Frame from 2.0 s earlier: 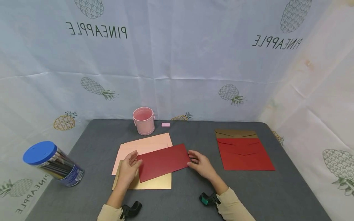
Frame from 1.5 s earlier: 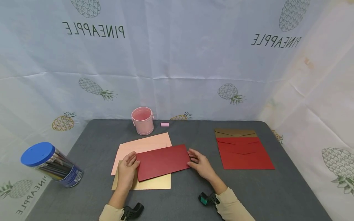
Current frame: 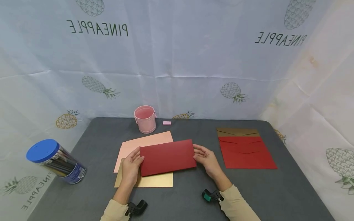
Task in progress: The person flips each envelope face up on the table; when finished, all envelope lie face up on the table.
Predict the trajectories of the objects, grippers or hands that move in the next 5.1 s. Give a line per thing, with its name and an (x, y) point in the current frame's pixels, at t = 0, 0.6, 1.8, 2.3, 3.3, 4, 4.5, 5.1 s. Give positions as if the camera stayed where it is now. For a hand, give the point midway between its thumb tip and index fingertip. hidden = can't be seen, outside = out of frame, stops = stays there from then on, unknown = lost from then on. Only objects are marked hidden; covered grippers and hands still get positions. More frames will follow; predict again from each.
dark red envelope: (168, 158) (173, 137) (188, 140) (191, 144) (221, 158) (249, 167) stops
left hand: (140, 152) (183, 144) (166, 139) (168, 142) (196, 154) (225, 162) (229, 164) (228, 164)
right hand: (194, 152) (194, 141) (211, 136) (216, 138) (244, 150) (272, 162) (277, 163) (277, 164)

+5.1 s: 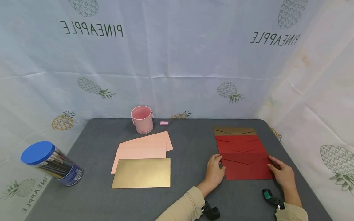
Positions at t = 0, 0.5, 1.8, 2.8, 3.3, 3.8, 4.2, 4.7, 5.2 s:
shiny gold envelope: (142, 173) (142, 173) (142, 173) (144, 170) (145, 169) (149, 166) (162, 148) (178, 138) (190, 141)
left hand: (225, 163) (217, 162) (119, 165) (115, 165) (117, 165) (120, 162) (132, 150) (181, 142) (168, 142)
right hand: (273, 162) (277, 157) (171, 172) (170, 165) (172, 165) (175, 161) (186, 148) (182, 145) (192, 142)

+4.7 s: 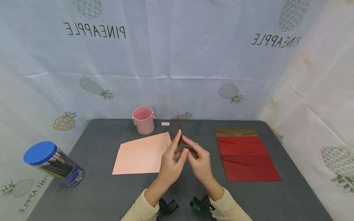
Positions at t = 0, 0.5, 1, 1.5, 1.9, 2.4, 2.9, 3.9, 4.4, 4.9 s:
shiny gold envelope: (180, 138) (191, 141) (189, 146) (192, 152) (197, 140) (194, 135) stops
left hand: (183, 142) (170, 143) (166, 145) (168, 149) (176, 137) (176, 132) (172, 133) (134, 144) (115, 155) (115, 153)
right hand: (184, 146) (193, 143) (213, 140) (212, 146) (216, 136) (212, 131) (210, 132) (188, 146) (167, 161) (166, 161)

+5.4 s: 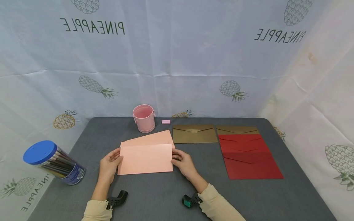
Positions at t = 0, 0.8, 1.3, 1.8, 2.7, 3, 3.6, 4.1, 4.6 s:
pink envelope: (146, 159) (148, 156) (155, 137) (169, 132) (170, 146) (172, 149) (187, 153) (196, 142) (195, 142)
left hand: (118, 153) (120, 150) (160, 143) (159, 144) (146, 144) (148, 145) (163, 149) (174, 139) (174, 138)
right hand: (170, 157) (172, 153) (174, 142) (163, 151) (195, 140) (194, 142) (208, 146) (217, 138) (215, 137)

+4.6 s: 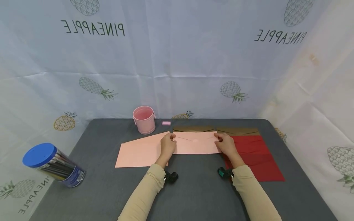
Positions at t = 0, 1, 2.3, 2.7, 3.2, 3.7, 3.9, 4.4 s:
pink envelope: (143, 154) (143, 154) (143, 155) (143, 155) (147, 156) (147, 156) (149, 153) (157, 138)
left hand: (175, 140) (171, 139) (119, 154) (116, 154) (120, 154) (120, 154) (121, 151) (157, 145)
right hand: (216, 138) (213, 139) (167, 157) (168, 155) (171, 155) (170, 155) (172, 153) (177, 142)

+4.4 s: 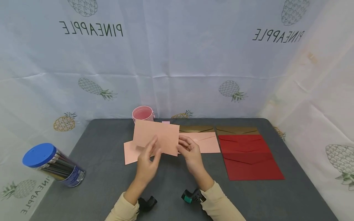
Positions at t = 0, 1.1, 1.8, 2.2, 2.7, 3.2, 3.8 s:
pink envelope: (156, 138) (177, 143) (178, 149) (183, 152) (197, 152) stops
left hand: (156, 145) (155, 142) (154, 144) (159, 150) (173, 149) stops
right hand: (176, 141) (198, 136) (201, 142) (206, 146) (219, 149) stops

